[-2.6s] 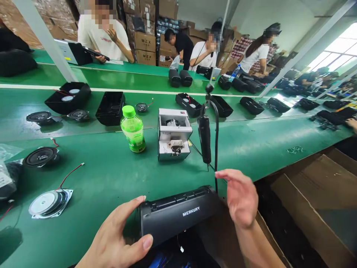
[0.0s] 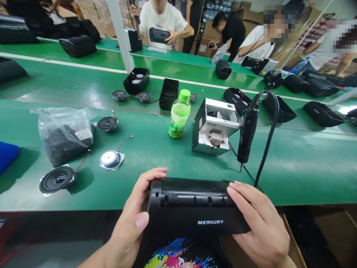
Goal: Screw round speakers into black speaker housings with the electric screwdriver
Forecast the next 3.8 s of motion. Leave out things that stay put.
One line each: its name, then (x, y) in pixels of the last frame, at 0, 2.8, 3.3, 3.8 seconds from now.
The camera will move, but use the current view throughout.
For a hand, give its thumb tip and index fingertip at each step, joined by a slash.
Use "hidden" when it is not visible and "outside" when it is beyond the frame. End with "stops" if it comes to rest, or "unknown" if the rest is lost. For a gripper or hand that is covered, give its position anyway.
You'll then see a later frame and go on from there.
black speaker housing: (195, 208) (107, 82) stops
black speaker housing: (170, 93) hidden hidden (159, 191)

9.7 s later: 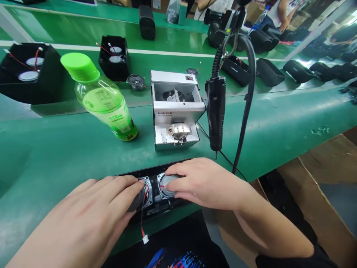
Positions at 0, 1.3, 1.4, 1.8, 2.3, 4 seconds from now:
black speaker housing: (153, 190) (152, 194) (153, 194) (154, 192) (154, 192) (164, 197)
left hand: (123, 205)/(142, 191) (131, 203)/(144, 190) (131, 204)/(144, 190) (134, 203)/(146, 188) (138, 197)/(147, 188) (159, 201)/(163, 181)

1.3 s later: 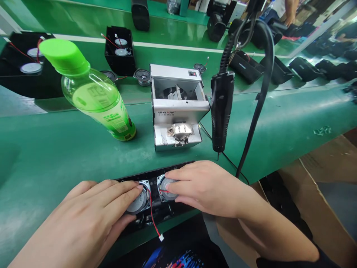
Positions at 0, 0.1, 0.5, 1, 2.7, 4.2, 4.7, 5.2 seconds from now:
black electric screwdriver: (221, 110) (221, 110) (221, 110) (221, 110) hidden (297, 136) (291, 156) (287, 172)
black speaker housing: (152, 197) (152, 197) (154, 195) (153, 196) (164, 202) hidden (146, 206) (147, 207)
round speaker with red wire: (168, 187) (168, 187) (168, 187) (168, 185) (173, 192) hidden (175, 189) (175, 188)
left hand: (129, 208)/(143, 193) (129, 208)/(143, 193) (133, 207)/(145, 191) (137, 202)/(146, 192) (159, 205)/(163, 184) unknown

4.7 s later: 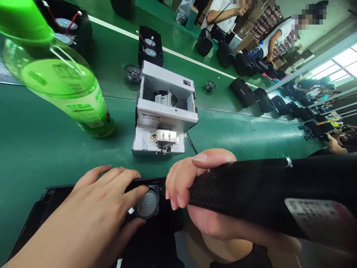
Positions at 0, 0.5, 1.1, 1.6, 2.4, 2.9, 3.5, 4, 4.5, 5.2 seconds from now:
black speaker housing: (106, 222) (107, 222) (115, 214) (118, 213) (106, 216) (109, 218) (110, 221) (105, 229) (117, 215) (113, 216)
left hand: (129, 207)/(145, 196) (137, 206)/(148, 198) (135, 207)/(149, 192) (135, 208)/(149, 192) (135, 206)/(146, 196) (136, 209)/(147, 198) (135, 209)/(147, 197) (140, 235)/(148, 224) (130, 246)/(144, 227) (129, 251)/(144, 227)

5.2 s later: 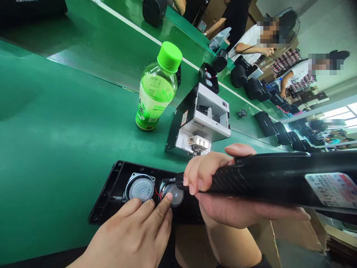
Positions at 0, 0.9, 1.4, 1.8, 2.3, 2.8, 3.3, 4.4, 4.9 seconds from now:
black electric screwdriver: (276, 181) hidden (260, 196) hidden outside hidden hidden hidden hidden
black speaker housing: (148, 195) (150, 194) (150, 193) (154, 197) (155, 194) (153, 198) (151, 199) (153, 200) (153, 195)

